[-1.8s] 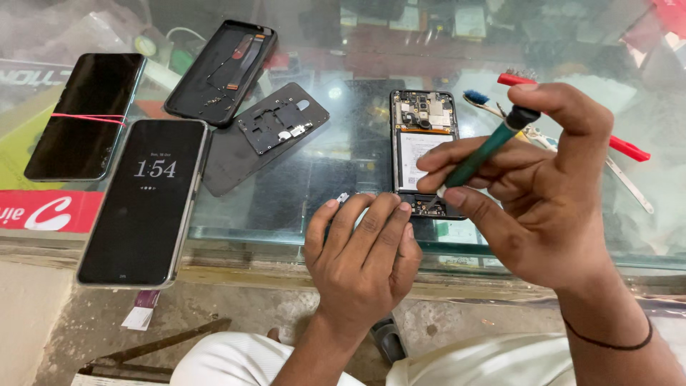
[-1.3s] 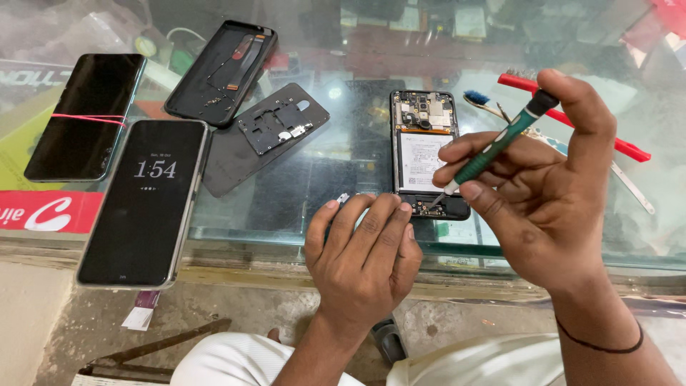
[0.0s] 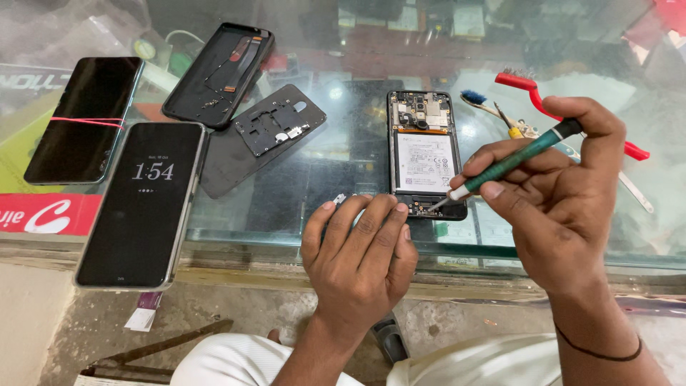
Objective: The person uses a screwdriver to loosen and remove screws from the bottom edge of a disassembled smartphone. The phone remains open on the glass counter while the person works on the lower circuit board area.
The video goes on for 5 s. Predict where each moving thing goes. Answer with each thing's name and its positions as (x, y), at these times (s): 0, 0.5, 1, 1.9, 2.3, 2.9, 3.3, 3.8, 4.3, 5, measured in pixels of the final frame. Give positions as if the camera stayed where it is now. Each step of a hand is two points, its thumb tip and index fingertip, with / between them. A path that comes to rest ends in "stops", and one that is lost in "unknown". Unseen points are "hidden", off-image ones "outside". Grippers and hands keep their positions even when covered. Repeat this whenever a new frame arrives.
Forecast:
green precision screwdriver: (510, 163) (512, 163) (514, 162) (516, 164) (523, 160) (514, 153) (511, 151) (507, 151) (512, 151) (513, 149)
left hand: (403, 229)/(399, 209) (404, 230)/(399, 209) (402, 228)/(400, 209) (403, 230)/(401, 211) (405, 229)/(401, 208) (405, 227)/(415, 227) (411, 209)/(409, 211) (429, 217)/(420, 204) (209, 151)/(204, 143) (185, 83)/(201, 75)
right hand: (493, 183)/(552, 105) (492, 181)/(554, 105) (493, 180)/(556, 106) (495, 183)/(556, 107) (500, 177)/(570, 106) (507, 168)/(553, 106) (498, 169)/(539, 107) (497, 168)/(535, 107) (511, 153)/(544, 111) (510, 158)/(522, 119)

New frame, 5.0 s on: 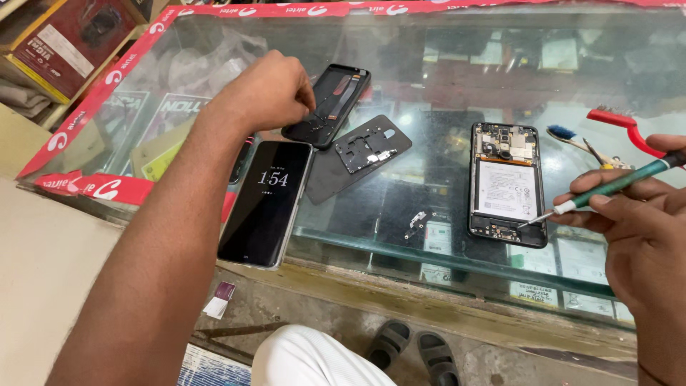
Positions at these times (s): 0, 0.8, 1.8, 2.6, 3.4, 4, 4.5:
green precision screwdriver: (611, 187) (610, 190) (598, 192) (599, 192) (593, 197) (596, 200) (598, 199)
left hand: (296, 113)/(308, 107) (322, 119)/(315, 104) (496, 236)/(489, 230) (494, 230)/(493, 226) (479, 256)/(481, 234) stops
right hand: (606, 196)/(624, 156) (605, 199)/(655, 142) (589, 205)/(647, 145) (591, 205)/(647, 147) (588, 211)/(632, 151) (597, 212)/(639, 152) (597, 211)/(637, 153)

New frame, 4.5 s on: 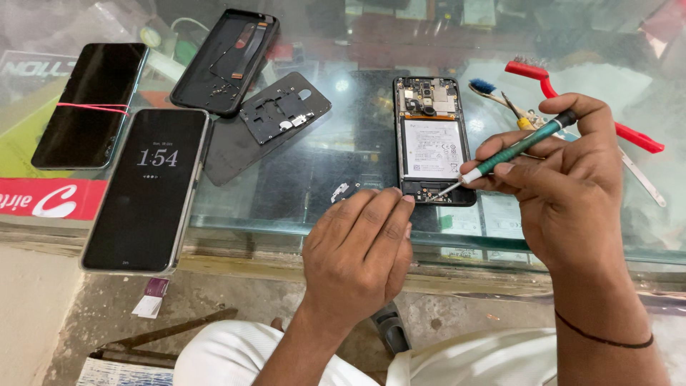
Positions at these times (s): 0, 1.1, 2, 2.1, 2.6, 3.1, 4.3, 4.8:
green precision screwdriver: (512, 151) (511, 151) (518, 149) (518, 149) (538, 130) (519, 132) (511, 134) (504, 137)
left hand: (403, 225)/(404, 198) (405, 235)/(421, 198) (403, 237)/(423, 200) (401, 240)/(421, 201) (408, 242)/(413, 199) (413, 240)/(412, 202) (411, 239)/(419, 199) (408, 241)/(422, 196)
right hand: (512, 163)/(546, 101) (512, 164)/(547, 104) (520, 158)/(558, 98) (521, 160)/(561, 99) (508, 150)/(630, 67) (487, 159)/(587, 89) (502, 143)/(563, 89) (492, 143)/(546, 87)

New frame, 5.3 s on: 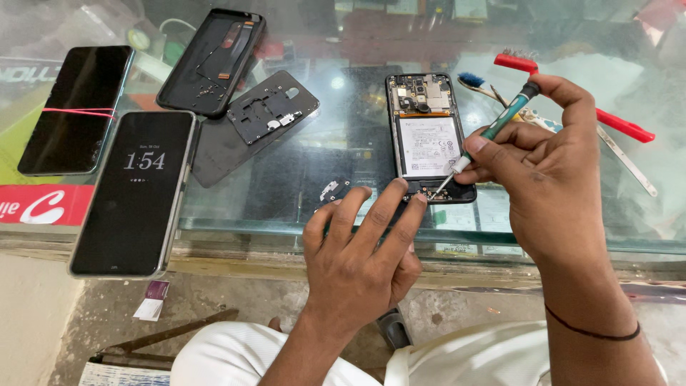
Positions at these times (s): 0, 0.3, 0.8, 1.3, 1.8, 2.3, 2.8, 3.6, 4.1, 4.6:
left hand: (399, 241)/(417, 200) (399, 240)/(418, 203) (398, 246)/(417, 204) (395, 247)/(419, 203) (395, 244)/(418, 202) (397, 249)/(421, 205) (410, 255)/(426, 206) (399, 239)/(420, 201) (403, 234)/(413, 204) (405, 234)/(414, 203)
right hand: (478, 139)/(530, 84) (478, 141)/(528, 86) (477, 144)/(529, 89) (479, 142)/(531, 90) (477, 143)/(527, 90) (477, 144)/(526, 90) (487, 143)/(540, 91) (490, 140)/(542, 86) (486, 147)/(555, 83) (485, 149)/(554, 81)

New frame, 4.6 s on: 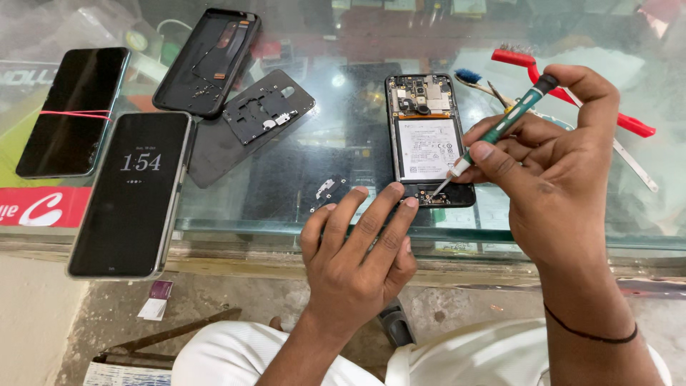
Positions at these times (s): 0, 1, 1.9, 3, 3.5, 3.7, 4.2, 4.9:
green precision screwdriver: (496, 132) (497, 135) (486, 135) (484, 138) (485, 138) (486, 138) (496, 137) (496, 137)
left hand: (401, 234)/(410, 202) (400, 234)/(409, 203) (402, 233)/(410, 203) (398, 234)/(410, 205) (396, 242)/(417, 206) (396, 244)/(419, 206) (396, 248)/(422, 210) (398, 247)/(423, 212)
right hand: (481, 147)/(550, 76) (490, 143)/(543, 83) (480, 140)/(523, 83) (479, 141)/(524, 84) (480, 142)/(526, 84) (481, 144)/(528, 85) (492, 139)/(544, 84) (493, 137)/(544, 84)

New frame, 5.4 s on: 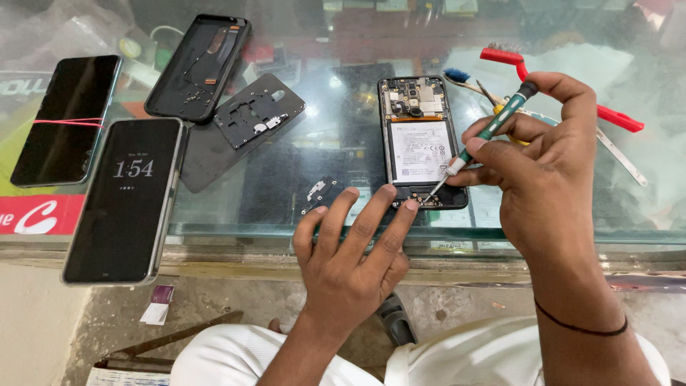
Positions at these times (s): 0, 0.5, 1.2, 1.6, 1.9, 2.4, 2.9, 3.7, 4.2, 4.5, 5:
green precision screwdriver: (485, 135) (516, 123) (508, 136) (503, 133) (490, 130) (481, 133) (479, 134) (478, 135) (481, 135) (492, 134) (489, 135)
right hand: (481, 138)/(532, 79) (497, 144)/(593, 73) (484, 162)/(569, 97) (479, 153)/(561, 87) (477, 140)/(536, 71) (473, 136)/(518, 76) (471, 137)/(516, 77) (471, 137)/(516, 77) (475, 139)/(522, 78) (484, 135)/(538, 77) (478, 138)/(536, 77)

